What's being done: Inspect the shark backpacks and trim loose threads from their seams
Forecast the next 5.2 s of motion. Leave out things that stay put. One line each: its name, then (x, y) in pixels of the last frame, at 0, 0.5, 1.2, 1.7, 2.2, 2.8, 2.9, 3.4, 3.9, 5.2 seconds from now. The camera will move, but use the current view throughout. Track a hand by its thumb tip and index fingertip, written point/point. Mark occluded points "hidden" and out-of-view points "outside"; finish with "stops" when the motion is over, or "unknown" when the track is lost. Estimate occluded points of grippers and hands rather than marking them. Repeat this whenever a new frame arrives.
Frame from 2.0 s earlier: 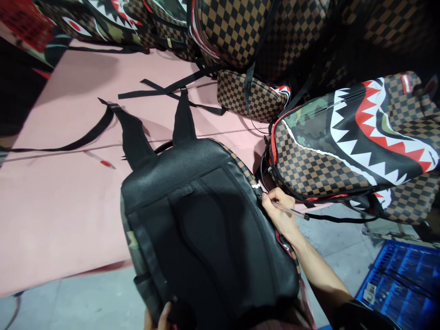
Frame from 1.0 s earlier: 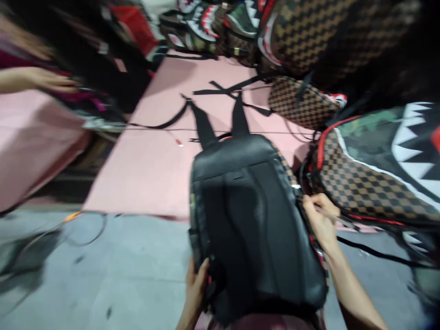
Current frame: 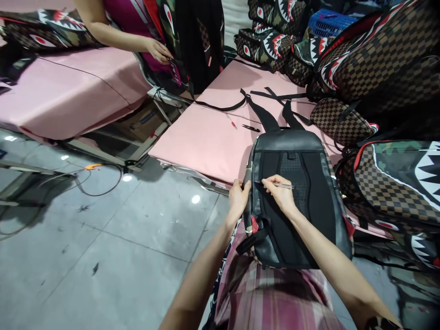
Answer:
slim pen-like tool: (278, 185) (272, 181) (269, 188) (265, 188) (265, 189) (269, 188) (268, 187) (275, 185) (269, 182) (273, 201)
left hand: (250, 182)/(246, 182) (248, 181)/(248, 186) (248, 182)/(247, 185) (248, 182)/(247, 185) (248, 182)/(247, 185) (249, 183)/(247, 185) (249, 183)/(247, 186) (251, 183)/(248, 187) (251, 182)/(248, 186) (249, 198)/(245, 199)
right hand: (262, 180)/(264, 185) (259, 177)/(260, 183) (257, 183)/(260, 190) (256, 182)/(257, 189) (256, 182)/(258, 189) (258, 185)/(260, 192) (258, 183)/(260, 190) (263, 181)/(265, 188) (260, 179)/(262, 186) (261, 197)/(262, 204)

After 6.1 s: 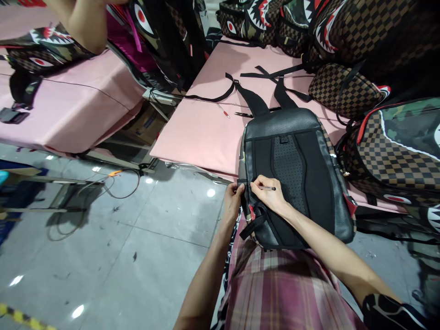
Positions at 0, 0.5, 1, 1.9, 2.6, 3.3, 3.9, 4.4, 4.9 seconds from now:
slim pen-like tool: (263, 187) (261, 186) (260, 183) (261, 189) (274, 192) (250, 215) stops
right hand: (253, 184)/(255, 190) (252, 184)/(255, 190) (252, 183)/(254, 189) (252, 189)/(254, 195) (264, 188)/(262, 188) (249, 199)/(249, 205) stops

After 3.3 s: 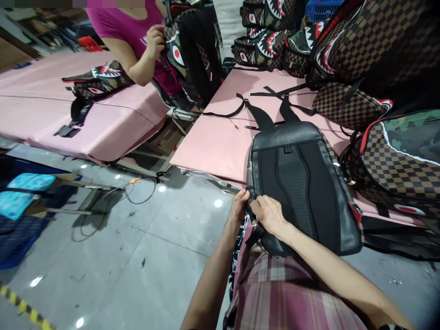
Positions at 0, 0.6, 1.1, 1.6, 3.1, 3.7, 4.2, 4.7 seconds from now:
slim pen-like tool: (256, 218) (253, 220) (254, 218) (255, 219) (256, 219) (257, 220) (258, 220) (264, 185)
right hand: (256, 203)/(255, 209) (252, 204)/(252, 211) (254, 203)/(254, 210) (255, 204)/(255, 212) (255, 203)/(255, 211) (256, 206)/(256, 213) (255, 206)/(256, 213) (253, 190)/(256, 191)

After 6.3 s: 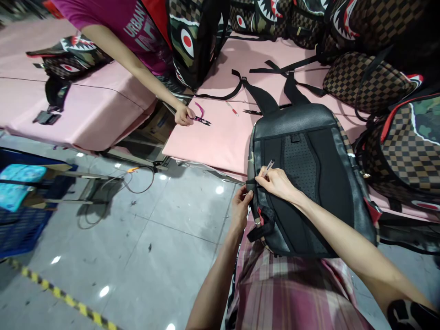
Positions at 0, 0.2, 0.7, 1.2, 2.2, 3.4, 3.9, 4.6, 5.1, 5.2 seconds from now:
shark backpack with black padded back: (307, 180) (308, 180) (311, 191) (312, 190) (312, 191) (308, 180) stops
slim pen-like tool: (266, 170) (266, 169) (267, 176) (268, 176) (269, 186) (268, 183) stops
right hand: (256, 177)/(258, 180) (257, 178)/(258, 181) (257, 179)/(259, 185) (257, 182)/(259, 188) (257, 191)/(262, 197) (257, 191)/(261, 193) (257, 191)/(260, 193) (258, 188)/(261, 191) stops

